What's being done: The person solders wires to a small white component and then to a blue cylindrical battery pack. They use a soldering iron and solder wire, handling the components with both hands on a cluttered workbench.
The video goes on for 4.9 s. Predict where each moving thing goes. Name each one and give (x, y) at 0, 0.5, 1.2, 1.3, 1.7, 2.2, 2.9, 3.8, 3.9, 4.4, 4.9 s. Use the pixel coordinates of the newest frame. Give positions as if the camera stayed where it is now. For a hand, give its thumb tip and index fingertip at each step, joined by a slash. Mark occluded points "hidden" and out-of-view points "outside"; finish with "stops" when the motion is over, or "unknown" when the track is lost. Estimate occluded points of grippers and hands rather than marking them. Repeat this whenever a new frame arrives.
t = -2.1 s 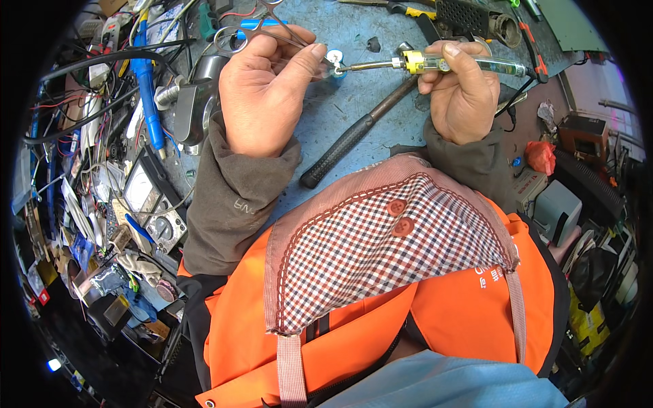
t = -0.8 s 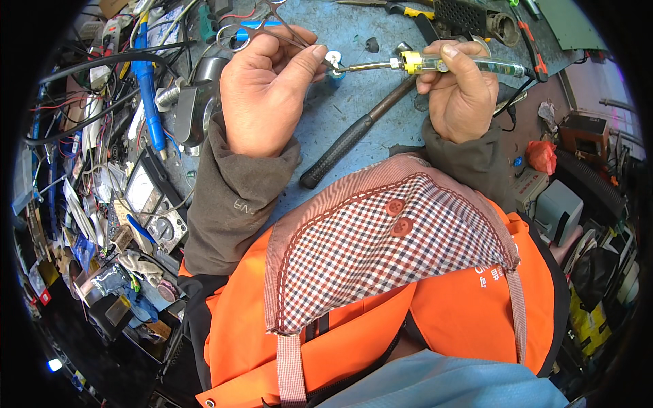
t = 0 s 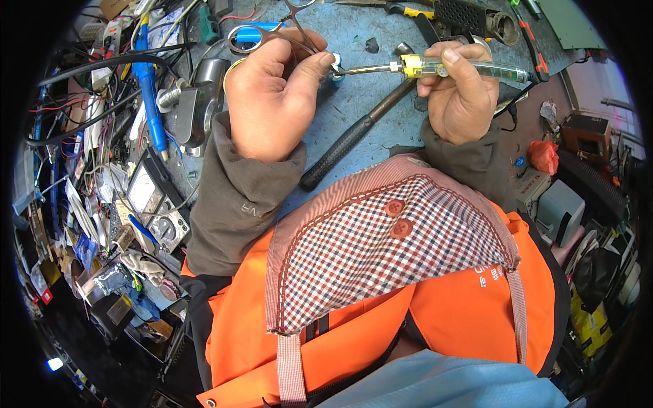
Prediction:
soldering iron with clear handle and yellow collar: (433, 66) (436, 67) (431, 67) (430, 67) (451, 74) (559, 100) (547, 50) (433, 64) stops
right hand: (455, 55)/(448, 53) (462, 57)/(456, 54) (456, 58)/(452, 54) (455, 58)/(451, 54) (482, 70)/(475, 65) (590, 119)/(588, 110) (561, 44)/(561, 43) (460, 47)/(456, 46) (459, 47)/(455, 47) stops

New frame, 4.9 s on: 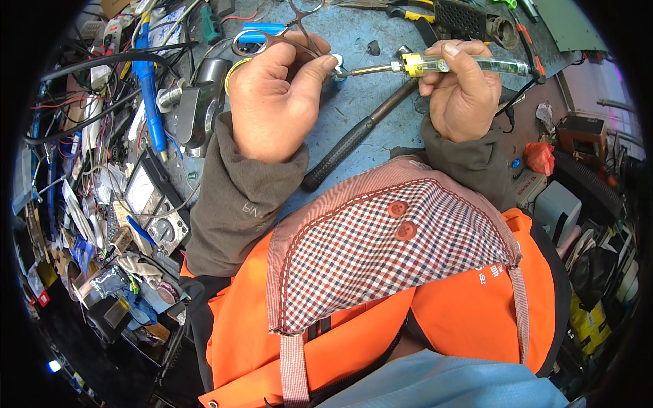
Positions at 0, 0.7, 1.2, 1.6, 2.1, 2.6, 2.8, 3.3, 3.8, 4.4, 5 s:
soldering iron with clear handle and yellow collar: (433, 64) (432, 65) (470, 77) (571, 104) (533, 48) (528, 55) (528, 55) (581, 96) (577, 76) (581, 79) (581, 79)
black soldering iron stand with tray: (444, 37) (444, 37) (444, 37) (444, 37) (444, 37) (467, 67) (460, 67) (507, 78) (522, 66) (526, 77) (526, 77)
left hand: (329, 62)/(326, 55) (323, 64)/(325, 62) (326, 62)/(326, 60) (318, 65)/(321, 63) (319, 63)/(324, 59) (321, 61)/(326, 59) (314, 63)/(318, 70) (312, 65)/(316, 66) (325, 61)/(326, 57) stops
right hand: (457, 49)/(451, 48) (456, 51)/(448, 48) (501, 75)/(500, 71) (597, 120)/(597, 115) (526, 28)/(537, 39) (462, 86)/(483, 74) (448, 85)/(476, 66) (485, 85)/(523, 79) (506, 67)/(539, 76) (341, 104)/(334, 49) (339, 94)/(328, 53)

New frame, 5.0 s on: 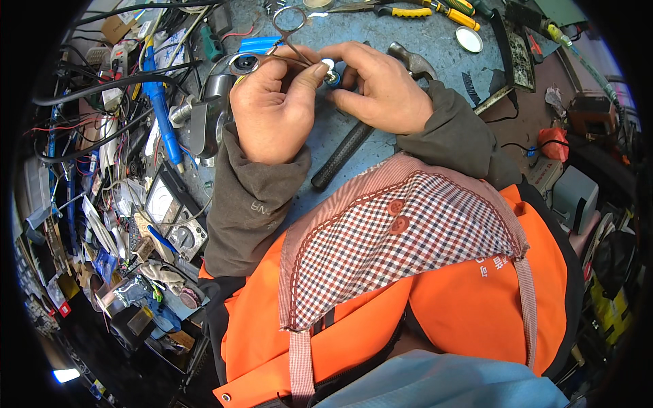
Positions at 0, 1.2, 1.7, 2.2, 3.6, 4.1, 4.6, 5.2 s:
metal forceps with ring handles: (288, 52) (252, 63) hidden hidden (262, 74) stops
blue battery pack with circuit board and wires: (332, 74) (335, 72) (333, 67) (327, 85) (315, 61) (316, 63) (316, 59) (319, 65)
left hand: (318, 67)/(320, 61) (256, 83)/(251, 72) (328, 76)/(319, 55) (325, 77)/(322, 59) (332, 69)/(323, 54) (332, 70)/(325, 55) (323, 62)/(330, 54) (327, 64)/(338, 60)
right hand: (338, 96)/(323, 59) (336, 91)/(326, 57) (338, 84)/(314, 45) (343, 79)/(316, 53) (334, 67)/(332, 41) (338, 70)/(329, 44) (341, 59)/(328, 36) (339, 57)/(321, 42)

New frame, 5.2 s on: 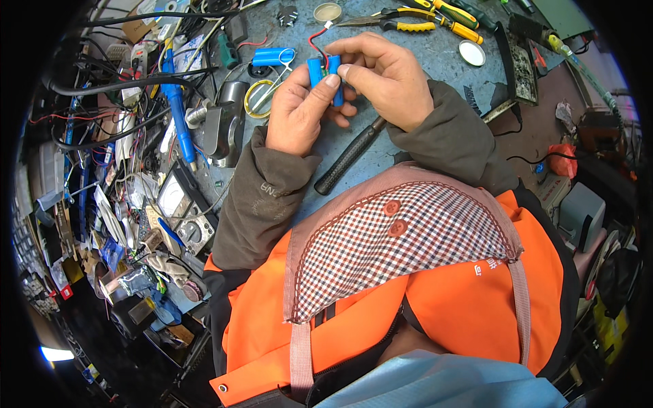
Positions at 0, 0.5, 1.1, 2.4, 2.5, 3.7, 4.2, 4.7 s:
blue battery pack with circuit board and wires: (325, 76) (326, 76) (323, 78) (306, 90) (306, 90) (310, 100) (313, 94) (318, 81)
left hand: (333, 76)/(344, 73) (337, 80)/(344, 73) (340, 84)/(336, 68) (313, 85)/(300, 74) (313, 85)/(300, 73) (315, 84)/(303, 80) (317, 85)/(304, 76) (348, 87)/(319, 67)
right hand: (344, 70)/(328, 55) (342, 70)/(326, 55) (336, 86)/(324, 61) (346, 85)/(346, 80) (346, 84)/(348, 81) (356, 81)/(354, 80) (353, 77)/(355, 78) (345, 83)/(342, 72)

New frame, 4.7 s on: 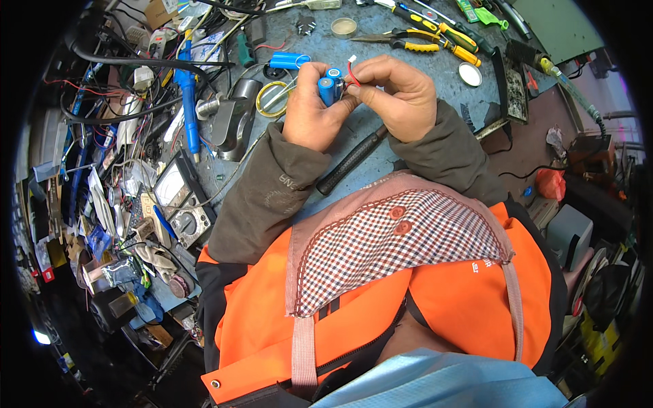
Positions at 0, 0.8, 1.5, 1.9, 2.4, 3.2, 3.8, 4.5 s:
blue battery pack with circuit board and wires: (330, 88) (337, 87) (305, 65) (319, 65) (319, 67) (328, 63) (336, 86) (342, 98)
left hand: (355, 96)/(331, 76) (357, 96)/(354, 75) (290, 51)/(311, 46) (299, 52)/(324, 50) (298, 54)/(321, 51) (321, 62)/(312, 62) (324, 89)/(329, 66) (334, 103)/(335, 82)
right hand: (355, 91)/(354, 80) (356, 89)/(358, 79) (351, 76)/(347, 64) (333, 88)/(329, 60) (331, 93)/(330, 62) (340, 88)/(343, 68) (355, 79)/(342, 59) (363, 85)/(364, 79)

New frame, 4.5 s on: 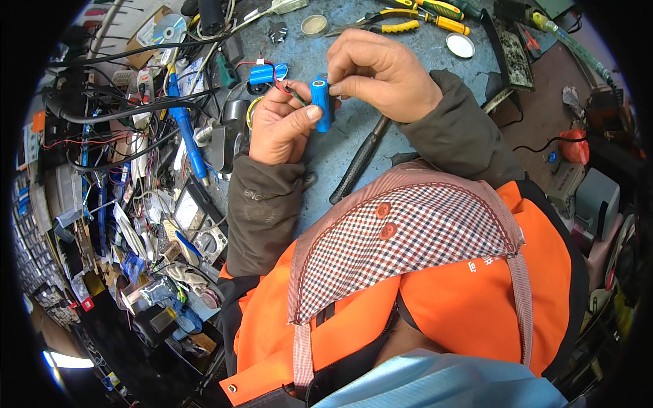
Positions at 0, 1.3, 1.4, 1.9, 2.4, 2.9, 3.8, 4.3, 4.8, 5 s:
blue battery pack with circuit board and wires: (320, 105) (318, 100) (318, 100) (320, 106) (330, 120) (342, 124) (333, 111) stops
left hand: (314, 111)/(311, 89) (310, 101)/(312, 86) (311, 104)/(312, 87) (312, 108)/(320, 87) (327, 124)/(330, 97) (339, 137)/(338, 106) (336, 122)/(329, 98) (325, 134)/(316, 116) (317, 127)/(315, 117) (316, 125)/(315, 118)
right hand: (337, 86)/(336, 81) (334, 85)/(338, 79) (336, 83)/(339, 78) (337, 91)/(331, 80) (348, 105)/(329, 96) (361, 111)/(342, 104) (350, 108)/(334, 86) (352, 101)/(347, 95) stops

